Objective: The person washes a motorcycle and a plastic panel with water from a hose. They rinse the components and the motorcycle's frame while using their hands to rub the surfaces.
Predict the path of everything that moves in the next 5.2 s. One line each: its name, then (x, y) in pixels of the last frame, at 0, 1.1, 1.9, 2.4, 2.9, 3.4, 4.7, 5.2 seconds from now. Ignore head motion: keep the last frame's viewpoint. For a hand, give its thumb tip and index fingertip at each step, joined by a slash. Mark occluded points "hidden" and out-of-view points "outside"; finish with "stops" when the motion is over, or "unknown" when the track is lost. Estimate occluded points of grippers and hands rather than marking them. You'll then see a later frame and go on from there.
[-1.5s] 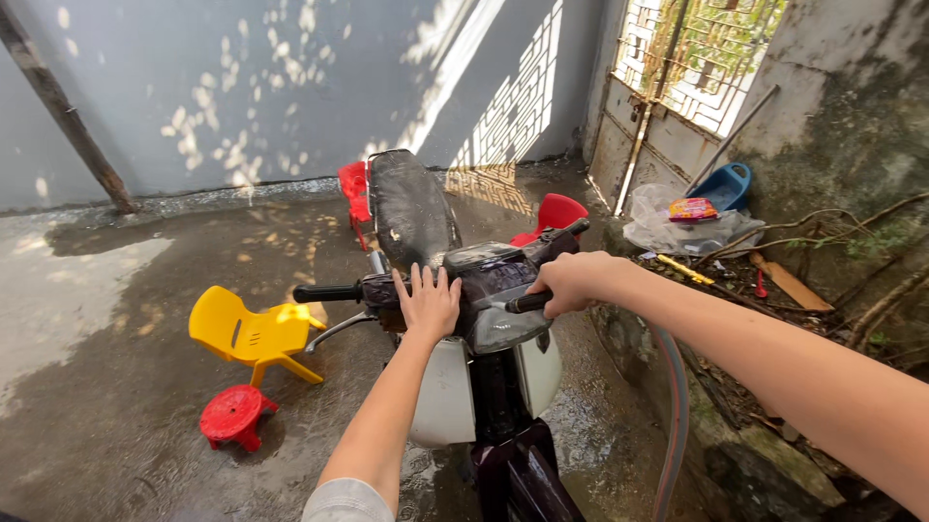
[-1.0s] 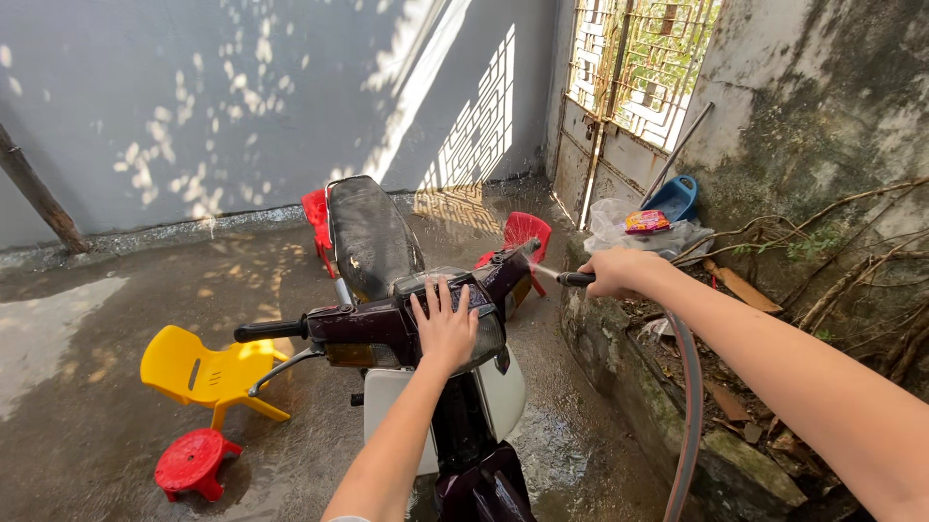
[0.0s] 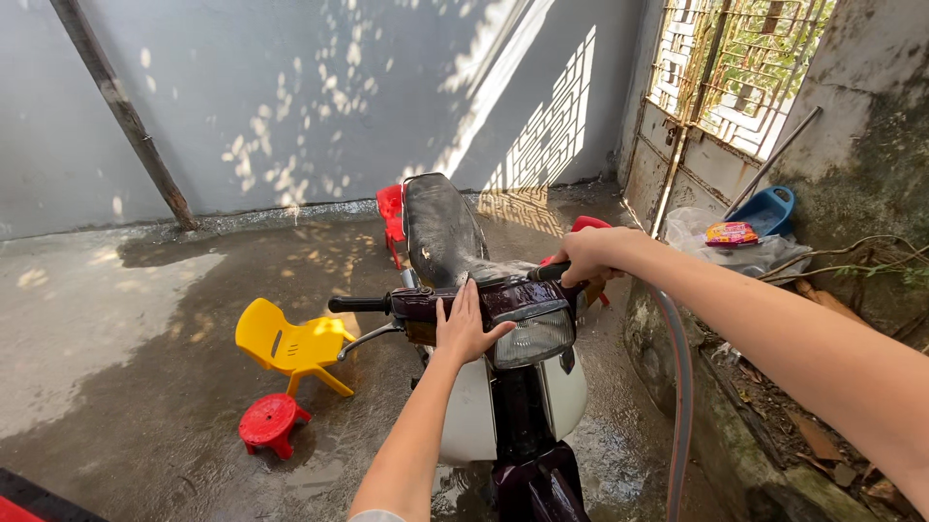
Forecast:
garden hose with black spray nozzle: (549, 271) (521, 215) (459, 210) (458, 188) (459, 179) (491, 211) (515, 337) (517, 295)
left hand: (515, 322)/(478, 283) (515, 322)/(476, 283) (510, 321)/(472, 283) (511, 321)/(467, 282) (509, 320)/(466, 282) (507, 322)/(464, 282) (506, 338)/(489, 301) (493, 349)/(480, 308)
right hand: (567, 280)/(558, 265) (541, 222)/(535, 213) (474, 221)/(486, 220) (470, 200)/(470, 200) (463, 194)/(462, 176) (495, 224)/(492, 200) (522, 370)/(524, 328) (527, 334)/(526, 294)

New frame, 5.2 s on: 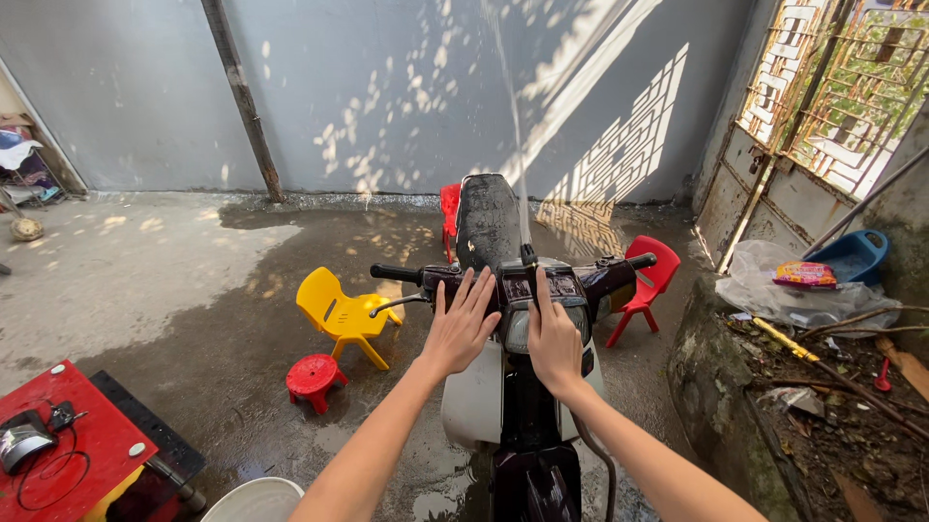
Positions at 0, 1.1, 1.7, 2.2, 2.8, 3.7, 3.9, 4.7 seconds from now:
garden hose with black spray nozzle: (530, 270) (588, 455) (655, 507) (662, 511) (678, 486) (666, 476) (657, 471) (608, 331)
left hand: (500, 314)/(495, 278) (586, 516)/(577, 453) outside/(636, 505) outside/(651, 499) outside/(650, 474) outside/(619, 476) outside/(609, 450) (551, 337)/(535, 304)
right hand: (533, 306)/(538, 270) (597, 508)/(600, 462) outside outside outside/(691, 500) outside/(673, 493) outside/(670, 477) (614, 339)/(617, 329)

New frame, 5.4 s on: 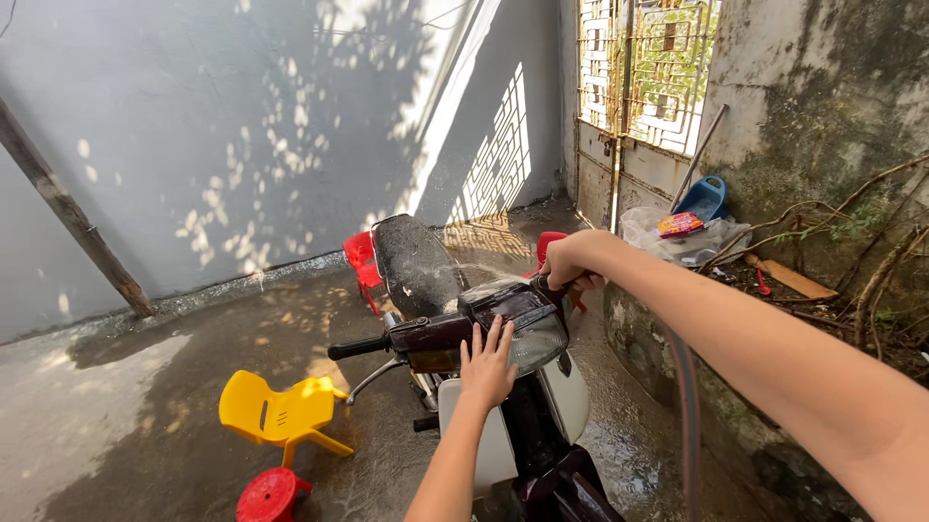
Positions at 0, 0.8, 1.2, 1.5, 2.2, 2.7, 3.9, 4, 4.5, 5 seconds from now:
garden hose with black spray nozzle: (541, 283) (547, 266) (537, 265) (537, 270) (523, 320) (494, 334) (635, 350) (634, 371) (641, 404) (582, 438)
left hand: (515, 370)/(512, 325) (516, 356)/(510, 326) (521, 351)/(511, 326) (521, 349)/(512, 327) (522, 353)/(513, 331) (520, 353)/(511, 351) (544, 373)/(522, 330) (572, 394)/(541, 350) (587, 460)/(549, 436) (548, 494)/(507, 473)
right hand: (553, 287)/(546, 270) (558, 266)/(548, 254) (547, 270)/(537, 254) (549, 275)/(544, 259) (539, 320)/(528, 312) (507, 336)/(497, 326) (652, 350)/(636, 345) (650, 375)/(631, 368) (655, 403)/(636, 396) (596, 438)/(582, 430)

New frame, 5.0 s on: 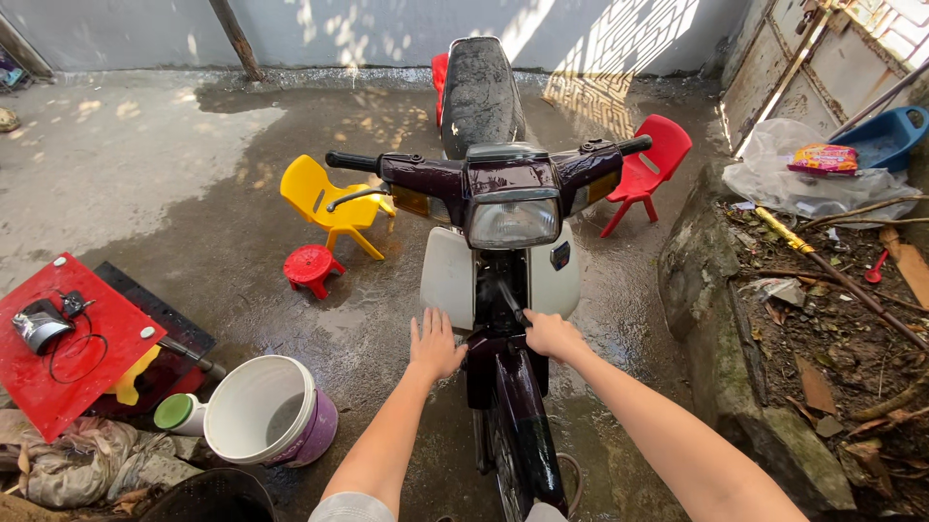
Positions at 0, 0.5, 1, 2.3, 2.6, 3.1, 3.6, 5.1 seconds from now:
garden hose with black spray nozzle: (523, 318) (487, 329) (493, 324) (466, 358) (432, 366) (470, 371) (481, 371) (567, 137)
left hand: (467, 345)/(444, 315) (478, 340)/(468, 307) (449, 346)/(438, 316) (445, 342)/(438, 313) (413, 347)/(403, 319) (444, 363)/(441, 333) (453, 362)/(452, 330) (450, 150)/(450, 116)
right hand: (533, 322)/(530, 312) (490, 335)/(493, 322) (496, 331)/(503, 317) (471, 368)/(477, 354) (436, 374)/(444, 360) (473, 381)/(483, 368) (486, 381)/(496, 366) (579, 144)/(575, 161)

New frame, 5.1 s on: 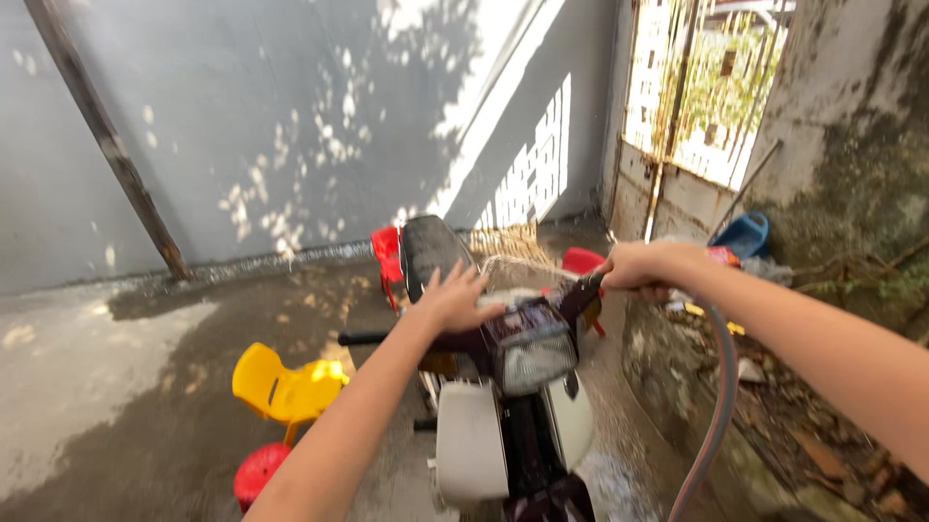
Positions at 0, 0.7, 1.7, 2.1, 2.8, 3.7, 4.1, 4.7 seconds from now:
garden hose with black spray nozzle: (597, 278) (542, 232) (512, 260) (596, 311) outside outside outside outside
left hand: (508, 306)/(488, 280) (469, 308)/(451, 291) (457, 287)/(455, 275) (550, 296)/(548, 287) outside outside outside outside
right hand: (611, 282)/(607, 295) (555, 230)/(552, 238) (517, 260)/(520, 262) (607, 312)/(609, 311) outside unknown

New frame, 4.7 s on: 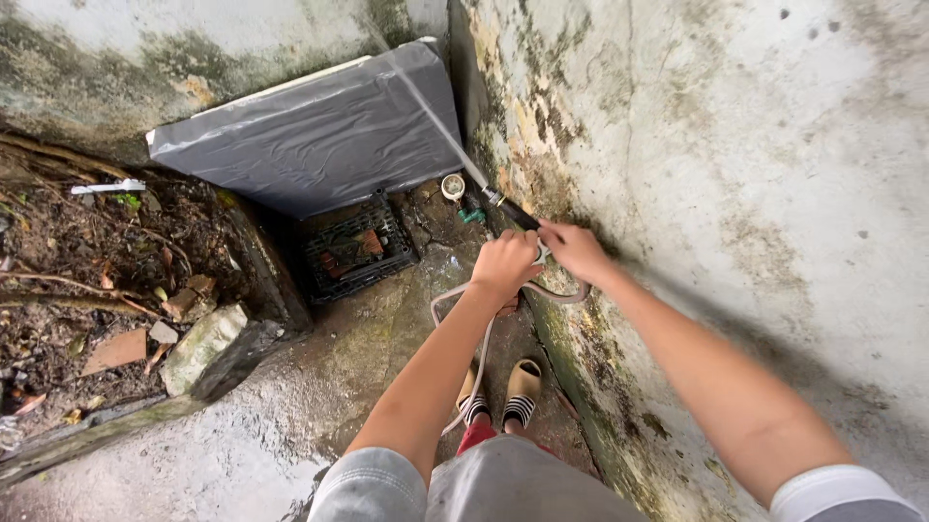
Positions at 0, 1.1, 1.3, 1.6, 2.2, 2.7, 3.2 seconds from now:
garden hose with black spray nozzle: (517, 215) (502, 228) (499, 225) (511, 218) (496, 199) hidden hidden
left hand: (536, 272)/(522, 252) (515, 274)/(530, 243) (517, 274)/(535, 244) (512, 282)/(520, 244) (332, 310)/(307, 275) outside outside
right hand: (536, 239)/(530, 228) (531, 238)/(535, 227) (525, 228)/(528, 242) (531, 222)/(529, 233) (494, 228)/(510, 190) (213, 438)/(167, 400) outside

